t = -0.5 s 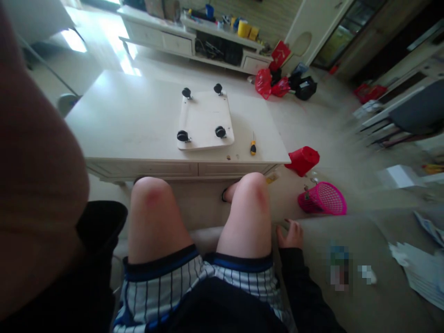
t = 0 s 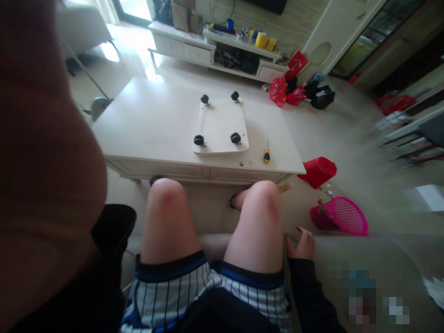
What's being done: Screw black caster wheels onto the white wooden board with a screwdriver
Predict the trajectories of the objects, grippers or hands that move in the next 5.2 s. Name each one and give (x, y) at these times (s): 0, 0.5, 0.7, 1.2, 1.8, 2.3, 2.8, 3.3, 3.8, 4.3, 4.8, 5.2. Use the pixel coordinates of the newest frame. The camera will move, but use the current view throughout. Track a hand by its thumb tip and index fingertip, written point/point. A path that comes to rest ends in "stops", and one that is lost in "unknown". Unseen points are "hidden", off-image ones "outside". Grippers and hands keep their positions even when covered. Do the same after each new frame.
yellow and black screwdriver: (266, 154) (266, 154) (266, 154) (266, 154) (266, 154) (265, 152) (271, 114) (240, 112) (237, 113) (236, 113) stops
black caster wheel: (235, 139) (235, 139) (235, 139) (235, 139) (222, 141) stops
right hand: (286, 233)/(295, 226) (289, 205)/(304, 197) (277, 182)/(286, 174) (248, 134)/(253, 132) (243, 149)/(243, 147) (259, 154)/(262, 154) (276, 111)/(284, 110) (241, 108)/(247, 102) (238, 109)/(243, 104) (234, 110)/(239, 105) (233, 112)/(237, 101) (233, 112)/(237, 99)

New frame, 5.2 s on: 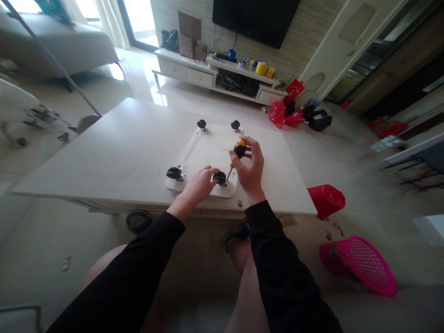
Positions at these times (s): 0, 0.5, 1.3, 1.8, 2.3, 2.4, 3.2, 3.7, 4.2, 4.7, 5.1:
yellow and black screwdriver: (236, 155) (237, 155) (239, 156) (240, 155) (245, 153) (245, 153) (240, 153) stops
left hand: (217, 180)/(221, 173) (217, 180)/(222, 173) (218, 180)/(221, 174) (225, 182)/(227, 175) (224, 186)/(225, 179) (225, 187)/(226, 180) (224, 189)/(226, 180) stops

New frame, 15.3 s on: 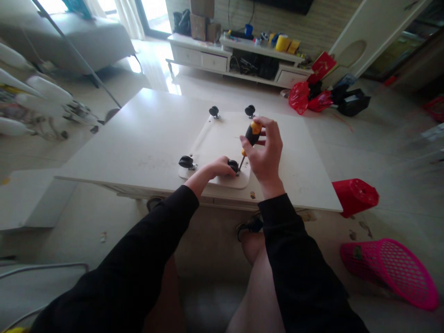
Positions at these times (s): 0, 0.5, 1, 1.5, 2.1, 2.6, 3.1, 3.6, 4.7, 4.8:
yellow and black screwdriver: (248, 143) (248, 144) (251, 142) (248, 142) (249, 144) (245, 142) (245, 142) (264, 137) (233, 152) (232, 152)
right hand: (248, 139)/(250, 121) (248, 137)/(250, 122) (255, 138)/(254, 115) (248, 133)/(250, 122) (256, 133)/(253, 122) (248, 135)/(249, 122) (249, 137)/(250, 121) (266, 131)/(279, 117) (231, 151)/(235, 137) (231, 151)/(233, 136)

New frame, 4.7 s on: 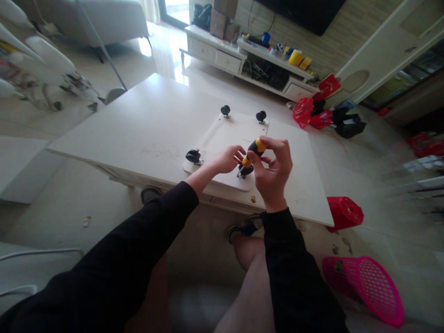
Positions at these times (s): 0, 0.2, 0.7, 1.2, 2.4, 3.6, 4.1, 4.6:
right hand: (250, 153)/(257, 140) (249, 153)/(255, 139) (244, 149)/(249, 136) (244, 147)/(249, 133) (248, 149)/(253, 131) (246, 148)/(261, 125) (246, 147)/(260, 130) (249, 146)/(261, 131)

